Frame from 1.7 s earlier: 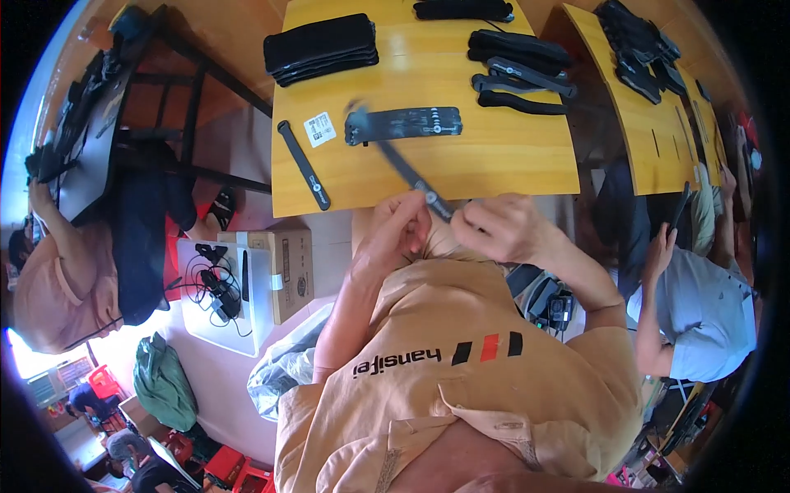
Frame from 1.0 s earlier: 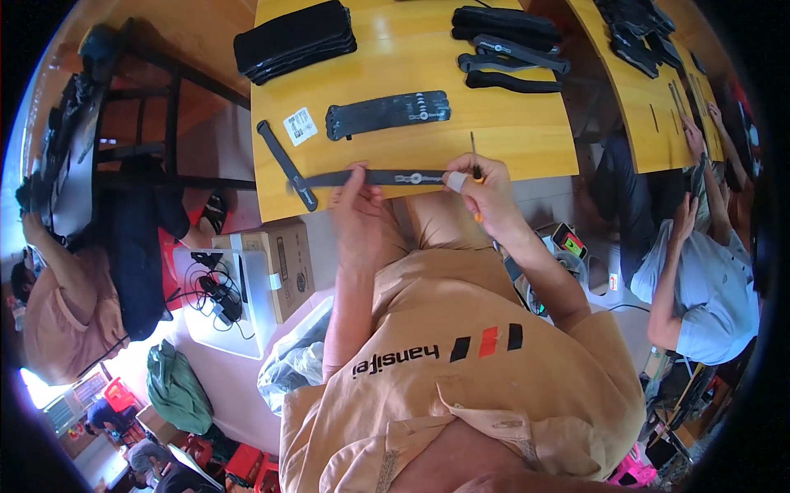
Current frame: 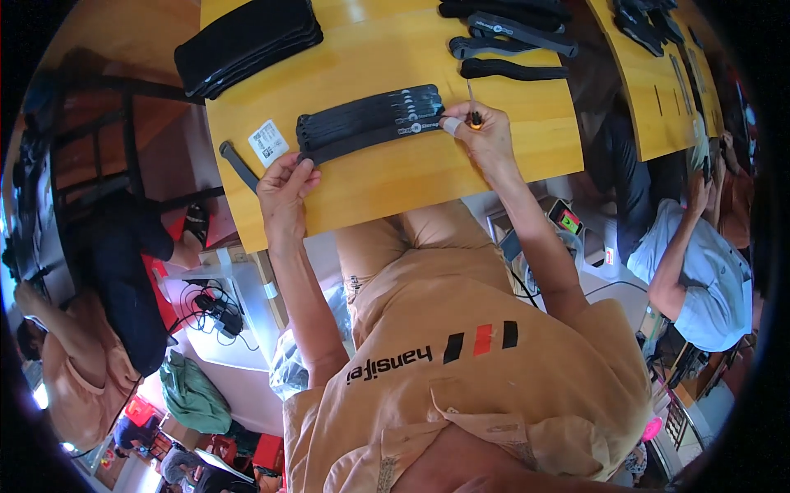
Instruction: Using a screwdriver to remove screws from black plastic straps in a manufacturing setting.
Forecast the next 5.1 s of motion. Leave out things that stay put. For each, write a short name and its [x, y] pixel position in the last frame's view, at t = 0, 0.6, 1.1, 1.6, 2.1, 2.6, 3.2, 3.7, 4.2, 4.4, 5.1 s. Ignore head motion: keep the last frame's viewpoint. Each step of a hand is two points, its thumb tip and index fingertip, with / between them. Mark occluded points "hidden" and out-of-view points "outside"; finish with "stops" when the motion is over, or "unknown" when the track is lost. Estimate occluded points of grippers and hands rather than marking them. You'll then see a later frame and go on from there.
orange-handled screwdriver: [475, 117] [471, 116] [472, 117] [471, 116] [470, 116] [469, 115] [463, 114] [458, 113] [450, 107] [472, 107] [433, 123]
left hand: [305, 162]/[299, 153] [304, 152]/[302, 150] [304, 152]/[301, 152] [306, 151]/[301, 152] [303, 151]/[300, 152] [305, 150]/[301, 151] [305, 147]/[301, 151] [305, 147]/[301, 152] [300, 146]/[297, 147] [288, 148]/[279, 141] [355, 144]/[315, 113]
right hand: [444, 122]/[444, 116] [445, 119]/[443, 114] [446, 120]/[446, 113] [448, 119]/[449, 113] [447, 118]/[450, 113] [447, 118]/[450, 114] [447, 119]/[449, 113] [445, 118]/[447, 113] [447, 110]/[446, 105] [465, 109]/[460, 96] [435, 133]/[437, 100]

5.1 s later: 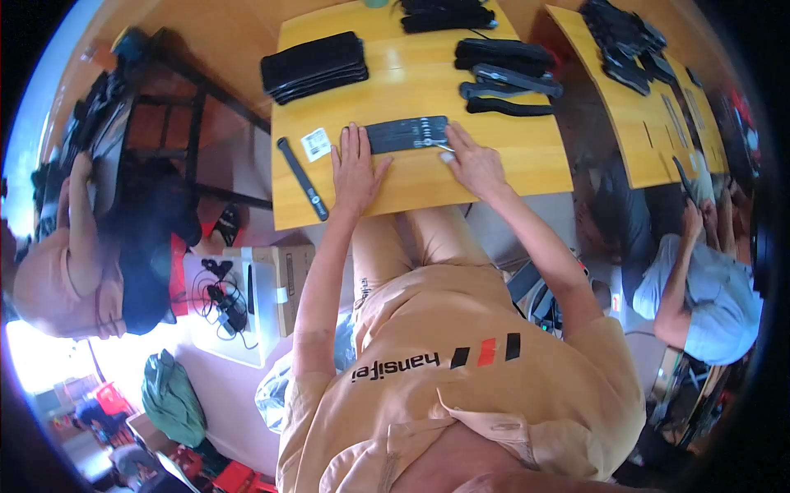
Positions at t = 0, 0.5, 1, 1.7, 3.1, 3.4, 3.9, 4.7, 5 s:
orange-handled screwdriver: [447, 149] [487, 140] [442, 189] hidden [404, 226] [393, 218] stops
thin bundle of black straps: [302, 179] [301, 171] [317, 183] [315, 186] [295, 191] [292, 195] [301, 186] [304, 168] [304, 167]
left hand: [385, 158]/[358, 128] [314, 190]/[295, 189] [340, 190]/[334, 189] [344, 199]/[356, 190] [363, 203]/[355, 193] [357, 203]/[351, 194] [370, 206]/[368, 207] [362, 204]/[368, 221] [362, 202]/[368, 221]
right hand: [447, 156]/[451, 131] [487, 143]/[486, 133] [422, 183]/[416, 170] [408, 208]/[386, 191] [428, 225]/[384, 206] [417, 224]/[376, 202] [411, 218]/[375, 196] [405, 235]/[371, 210] [409, 227]/[375, 196]

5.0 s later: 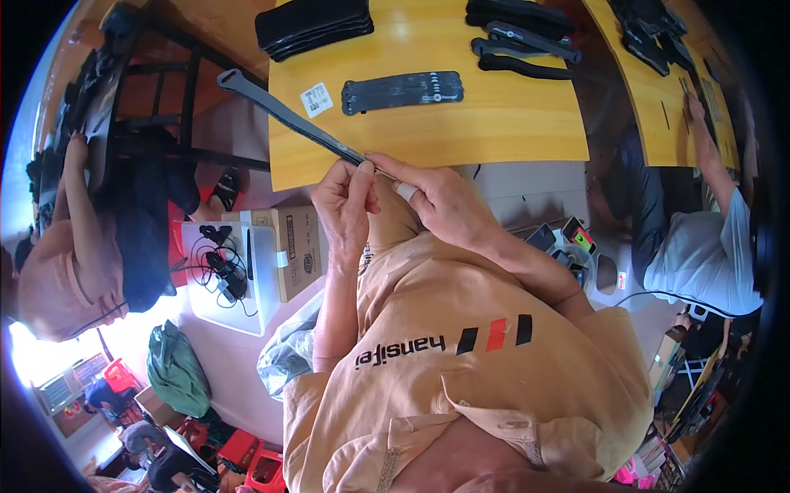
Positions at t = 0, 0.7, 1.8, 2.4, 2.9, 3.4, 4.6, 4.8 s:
orange-handled screwdriver: [395, 181] [427, 210] [431, 208] [421, 191] [444, 220] [441, 196] [643, 146] [633, 135]
thin bundle of black straps: [299, 124] [308, 113] [314, 118] [361, 135] [402, 173] [406, 175] [238, 201] [265, 164]
black strap with white logo: hidden hidden hidden hidden [405, 186] [412, 190] [625, 99] [586, 138]
left hand: [364, 161]/[371, 183] [367, 159]/[369, 184] [375, 164]/[375, 190] [373, 192]/[372, 217] [400, 227]/[385, 253] [409, 199]/[406, 226] [213, 255]/[219, 276] [253, 210]/[264, 227]
right hand: [416, 189]/[379, 155] [412, 190]/[373, 166] [416, 191]/[380, 163] [403, 201]/[405, 195] [430, 233]/[443, 246] [431, 179]/[449, 209] [672, 109]/[668, 130] [642, 107]/[632, 113]

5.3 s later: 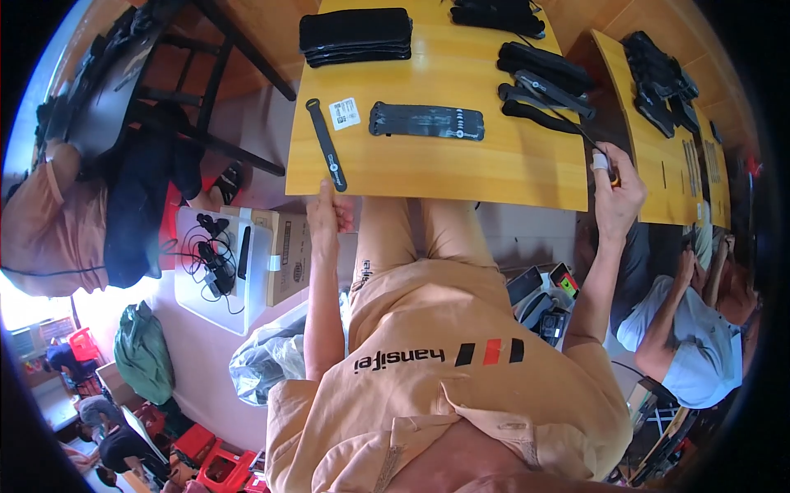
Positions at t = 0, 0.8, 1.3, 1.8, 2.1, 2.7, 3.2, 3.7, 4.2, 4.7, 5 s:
orange-handled screwdriver: [614, 176] [506, 208] [518, 188] [507, 148] [504, 147] [503, 148] [502, 148] [502, 148] [502, 148] [497, 146] [493, 142]
black strap with white logo: [562, 117] [405, 185] [427, 171] [428, 140] stops
left hand: [322, 182]/[344, 205] [422, 179]/[432, 174] [365, 162]/[368, 154] [368, 134]/[369, 133] stops
right hand: [600, 161]/[602, 146] [480, 208]/[478, 192] [495, 180]/[494, 179] [485, 147]/[486, 144] stops

